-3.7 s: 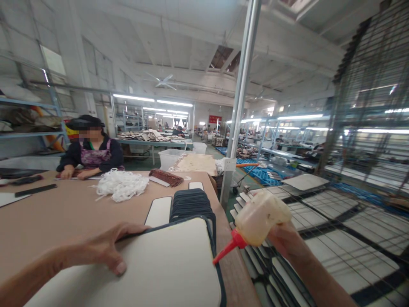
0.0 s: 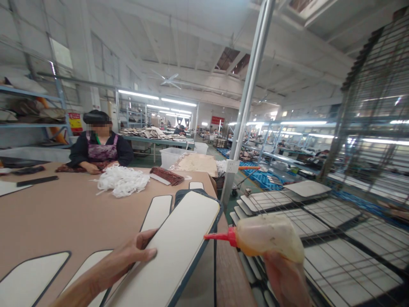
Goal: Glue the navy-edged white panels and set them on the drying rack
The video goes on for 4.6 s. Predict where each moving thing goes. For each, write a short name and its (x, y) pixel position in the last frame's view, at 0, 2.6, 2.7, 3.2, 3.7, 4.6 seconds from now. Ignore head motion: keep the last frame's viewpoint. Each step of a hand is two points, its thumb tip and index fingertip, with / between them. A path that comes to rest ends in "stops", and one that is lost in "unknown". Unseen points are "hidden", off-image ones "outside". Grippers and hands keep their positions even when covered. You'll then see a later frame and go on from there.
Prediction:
glue squeeze bottle with red nozzle: (264, 236) (245, 266) (245, 262) (238, 221) (233, 234) (221, 261)
navy-edged white panel: (166, 256) (157, 252) (157, 252) (168, 257) (173, 245) (177, 240)
left hand: (158, 253)/(175, 233) (160, 222)/(162, 220) (161, 223)/(163, 220) (169, 238)/(176, 223) (160, 240)/(174, 219) (161, 237)/(174, 215)
right hand: (269, 244)/(275, 221) (249, 274)/(242, 254) (248, 272)/(243, 250) (240, 226)/(251, 210) unknown

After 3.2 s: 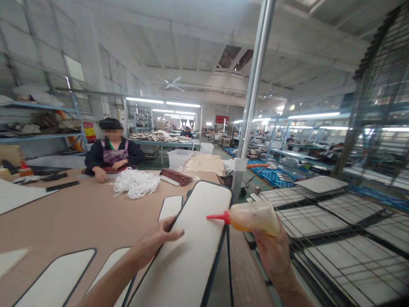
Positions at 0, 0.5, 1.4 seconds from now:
glue squeeze bottle with red nozzle: (251, 217) (246, 229) (236, 255)
navy-edged white panel: (185, 252) (189, 240) (192, 236)
left hand: (185, 233)/(190, 220) (177, 236)/(188, 217) (177, 233)/(187, 213)

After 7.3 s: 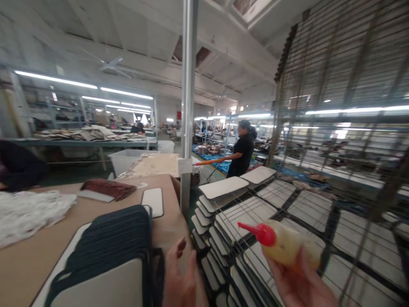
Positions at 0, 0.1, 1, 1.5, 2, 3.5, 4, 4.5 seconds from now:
glue squeeze bottle with red nozzle: (285, 244) (259, 239) (183, 266) (192, 277) (204, 274) outside outside outside
navy-edged white panel: (96, 295) (96, 295) outside outside outside hidden hidden hidden
left hand: (187, 248)/(179, 237) (129, 305)/(107, 296) outside outside outside unknown
right hand: (304, 244)/(290, 240) (269, 231)/(261, 224) (181, 276)/(194, 250) (198, 282)/(201, 267) (209, 282)/(207, 265) outside/(197, 249) unknown

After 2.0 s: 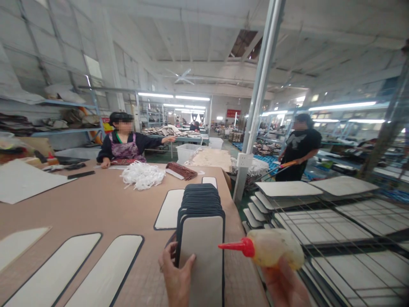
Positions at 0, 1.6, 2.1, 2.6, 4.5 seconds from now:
glue squeeze bottle with red nozzle: (272, 248) (292, 255) (298, 262) (304, 269) (301, 290)
navy-edged white panel: (201, 263) hidden hidden hidden (89, 301)
left hand: (189, 251)/(176, 245) (200, 259)/(183, 269) unknown
right hand: (279, 255)/(274, 244) (311, 267)/(288, 213) unknown

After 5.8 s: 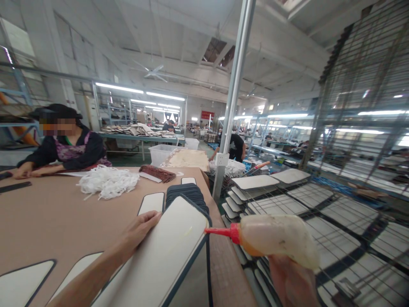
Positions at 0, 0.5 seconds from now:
glue squeeze bottle with red nozzle: (273, 238) (262, 234)
right hand: (273, 247)/(282, 221) (264, 243)/(270, 218)

